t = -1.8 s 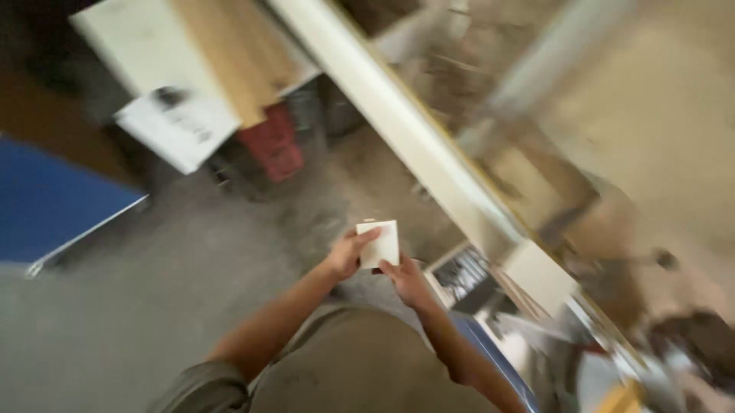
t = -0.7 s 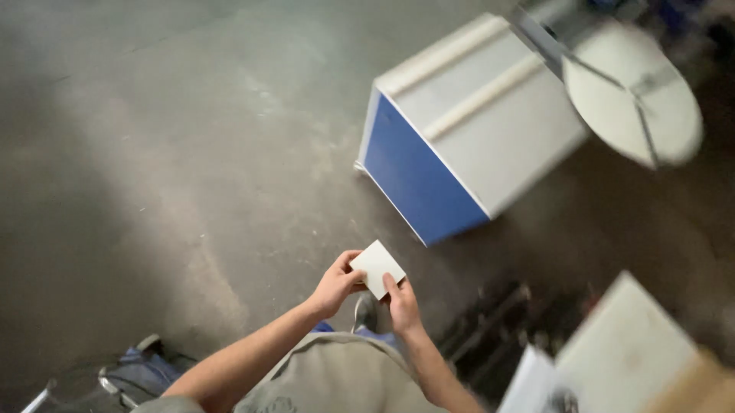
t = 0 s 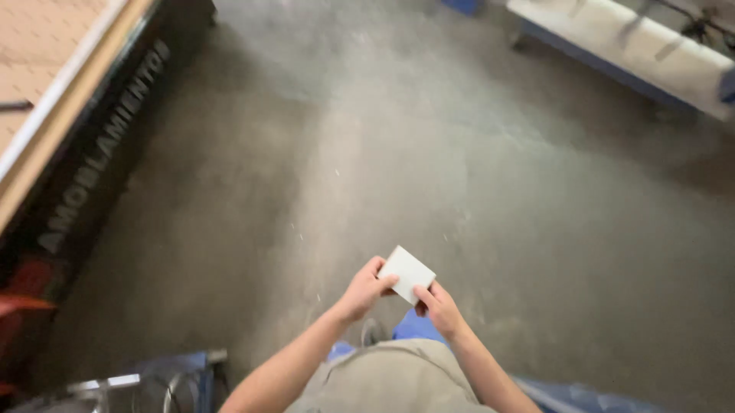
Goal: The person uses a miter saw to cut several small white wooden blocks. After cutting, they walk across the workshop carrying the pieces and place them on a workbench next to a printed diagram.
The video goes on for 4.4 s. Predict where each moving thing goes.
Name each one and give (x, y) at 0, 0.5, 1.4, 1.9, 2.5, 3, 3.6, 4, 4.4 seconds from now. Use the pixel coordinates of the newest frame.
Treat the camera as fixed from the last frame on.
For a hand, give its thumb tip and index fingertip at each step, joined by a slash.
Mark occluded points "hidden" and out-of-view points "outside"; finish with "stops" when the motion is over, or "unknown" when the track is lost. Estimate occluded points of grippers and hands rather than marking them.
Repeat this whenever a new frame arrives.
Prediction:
small white square wood offcuts: (405, 274) (382, 77) outside outside outside outside outside hidden hidden
left hand: (396, 279)/(392, 274) (376, 76)/(372, 76) outside outside outside outside outside outside outside
right hand: (416, 287)/(413, 291) (389, 88)/(387, 92) outside outside outside outside outside outside outside

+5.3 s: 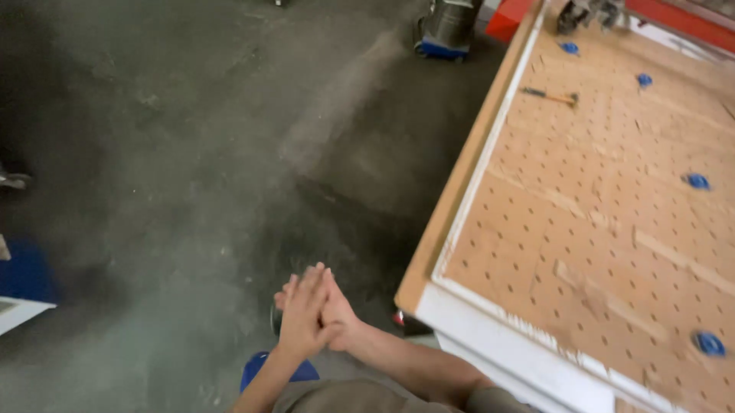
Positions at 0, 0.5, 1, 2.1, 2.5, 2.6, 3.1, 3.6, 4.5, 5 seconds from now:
left hand: (334, 317)/(324, 268) (300, 54)/(319, 65) outside outside outside outside outside outside outside outside
right hand: (332, 268)/(303, 267) (328, 109)/(332, 103) (362, 19)/(365, 29) outside outside outside outside outside outside outside

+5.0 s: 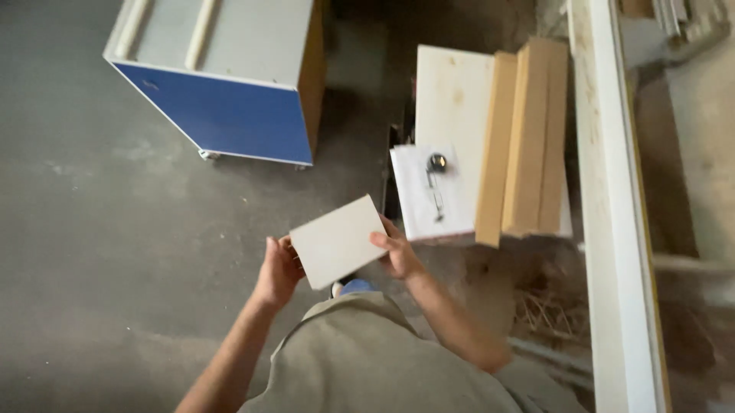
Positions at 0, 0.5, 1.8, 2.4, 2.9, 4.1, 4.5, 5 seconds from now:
stack of white chipboard blocks: (338, 241) (323, 184) (25, 114) outside outside outside outside outside
printed diagram paper sheets: (434, 193) (434, 193) (370, 131) outside outside outside outside outside
left hand: (274, 235)/(301, 232) (321, 173)/(328, 181) (7, 121)/(51, 113) outside outside outside outside outside
right hand: (369, 234)/(367, 212) (355, 139)/(346, 151) (353, 123)/(364, 139) outside outside outside outside outside

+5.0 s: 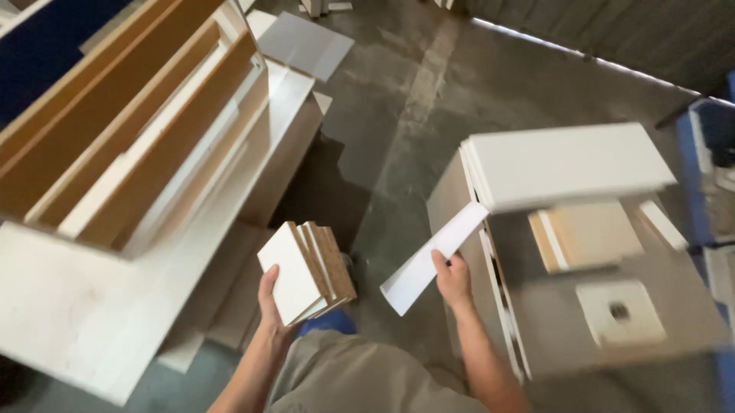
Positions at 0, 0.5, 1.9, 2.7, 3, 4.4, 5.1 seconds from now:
stack of white chipboard blocks: (304, 273) (349, 23) outside outside outside outside outside
printed diagram paper sheets: (433, 257) (454, 77) outside (226, 16) (232, 23) stops
left hand: (282, 260)/(301, 262) (328, 20)/(336, 47) outside outside outside outside outside
right hand: (436, 252)/(436, 253) (459, 81)/(459, 94) outside (235, 5)/(234, 6) (233, 9)/(229, 15) (224, 29)/(216, 38) outside

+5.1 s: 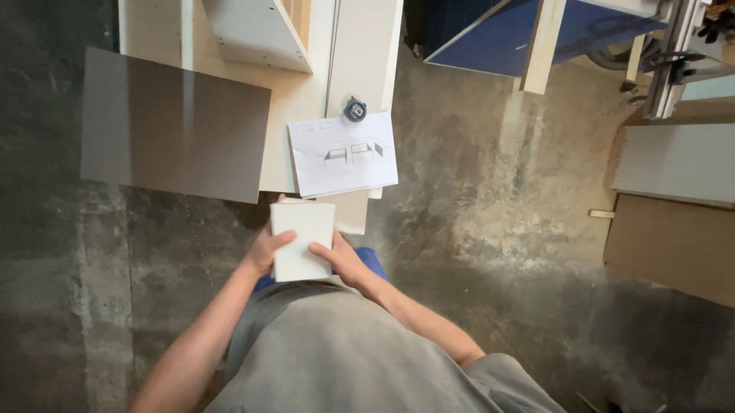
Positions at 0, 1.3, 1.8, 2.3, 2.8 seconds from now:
stack of white chipboard blocks: (303, 240) (229, 159) (238, 160) (270, 165) hidden
left hand: (301, 233)/(288, 201) (242, 148)/(223, 138) (244, 149)/(212, 131) (449, 258)/(450, 249) (588, 233)/(583, 231)
right hand: (302, 236)/(314, 219) (221, 153)/(258, 148) (267, 203)/(286, 189) (480, 265)/(475, 262) (605, 234)/(591, 230)

